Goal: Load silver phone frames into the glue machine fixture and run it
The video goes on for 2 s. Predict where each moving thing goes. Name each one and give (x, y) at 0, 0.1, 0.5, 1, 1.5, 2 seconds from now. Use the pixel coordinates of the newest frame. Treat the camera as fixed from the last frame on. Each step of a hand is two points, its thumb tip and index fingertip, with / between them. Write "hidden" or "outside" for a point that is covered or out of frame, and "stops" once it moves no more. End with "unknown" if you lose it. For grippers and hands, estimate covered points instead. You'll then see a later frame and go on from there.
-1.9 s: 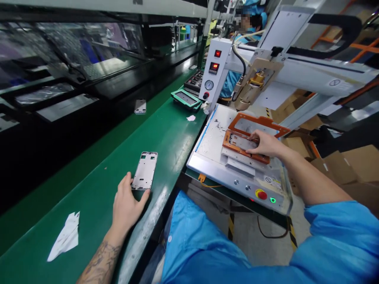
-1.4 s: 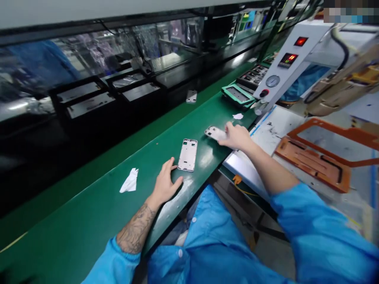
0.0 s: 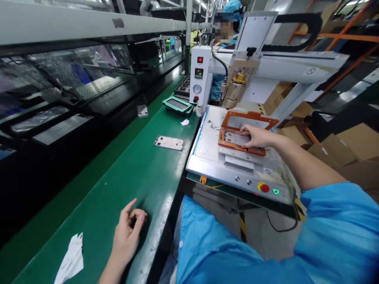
silver phone frame: (169, 143) (169, 143) (169, 143) (169, 143) (169, 143) (159, 143)
orange hinged fixture lid: (250, 121) (250, 121) (240, 125) (236, 136) stops
left hand: (142, 214)/(135, 201) (142, 214)/(136, 201) (147, 219)/(141, 205) (145, 231)/(141, 214) (149, 228)/(149, 213) (153, 231)/(155, 214)
right hand: (241, 146)/(239, 134) (241, 147)/(239, 135) (248, 125)/(247, 121) (276, 192)/(289, 190) (244, 187)/(249, 179) (170, 149)/(167, 134)

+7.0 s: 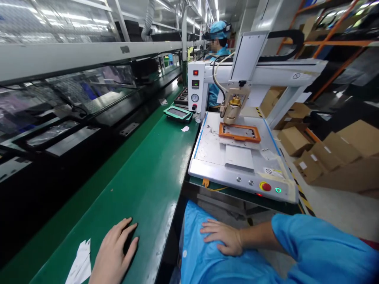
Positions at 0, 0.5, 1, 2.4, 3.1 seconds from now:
silver phone frame: (240, 133) (240, 133) (240, 133) (204, 161) (94, 166)
orange hinged fixture lid: (240, 133) (240, 133) (239, 133) (244, 124) (244, 124)
left hand: (135, 238)/(135, 226) (133, 241)/(135, 229) (133, 243)/(135, 229) (131, 244)/(133, 233) (100, 253)/(106, 238)
right hand: (221, 252)/(204, 244) (228, 166)/(224, 166) (243, 141)/(252, 144) (204, 168)/(209, 159) (67, 226)/(64, 219)

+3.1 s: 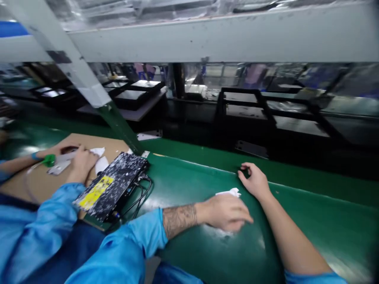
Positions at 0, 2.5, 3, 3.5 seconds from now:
left hand: (247, 225)/(254, 222) (260, 232)/(254, 206) unknown

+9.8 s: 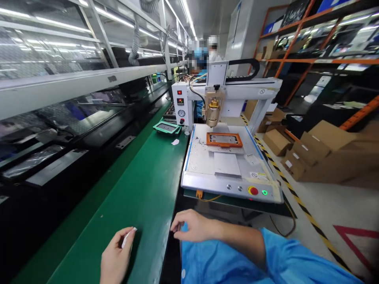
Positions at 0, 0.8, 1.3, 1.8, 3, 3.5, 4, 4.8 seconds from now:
silver phone frame: (224, 140) (224, 140) (224, 140) (219, 149) (149, 196) stops
orange hinged fixture lid: (224, 140) (224, 150) (223, 134) stops
white wiping cloth: (127, 237) (126, 248) (127, 249) (128, 249) (147, 223) (235, 138) (239, 139) (226, 137)
left hand: (133, 228)/(131, 231) (131, 242)/(129, 244) unknown
right hand: (174, 238)/(171, 234) (228, 158)/(227, 158) (235, 136)/(235, 134) (228, 158)/(231, 147) (231, 141)/(229, 136) (244, 130)/(245, 131) stops

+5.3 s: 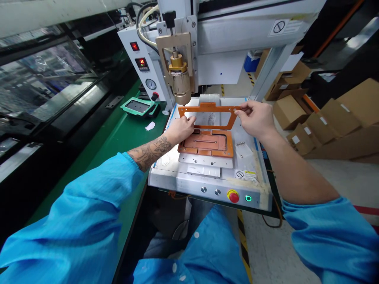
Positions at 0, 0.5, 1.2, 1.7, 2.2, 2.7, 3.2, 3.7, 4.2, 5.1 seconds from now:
white wiping cloth: (193, 119) (192, 120) (190, 121) (197, 122) (217, 129) (241, 137) (134, 239) outside outside outside
left hand: (185, 125)/(187, 128) (182, 119)/(184, 120) (183, 121)/(183, 122) (185, 121)/(187, 123) (187, 126)/(188, 128) (229, 138)/(232, 139) (123, 239)/(131, 235) outside outside outside
right hand: (234, 110)/(236, 110) (234, 111)/(236, 111) (234, 112)/(237, 112) (235, 113)/(238, 112) (235, 114)/(238, 114) (235, 115)/(239, 115) (226, 119)/(226, 106) (115, 208)/(108, 182) (121, 204)/(111, 180) (119, 205)/(111, 182)

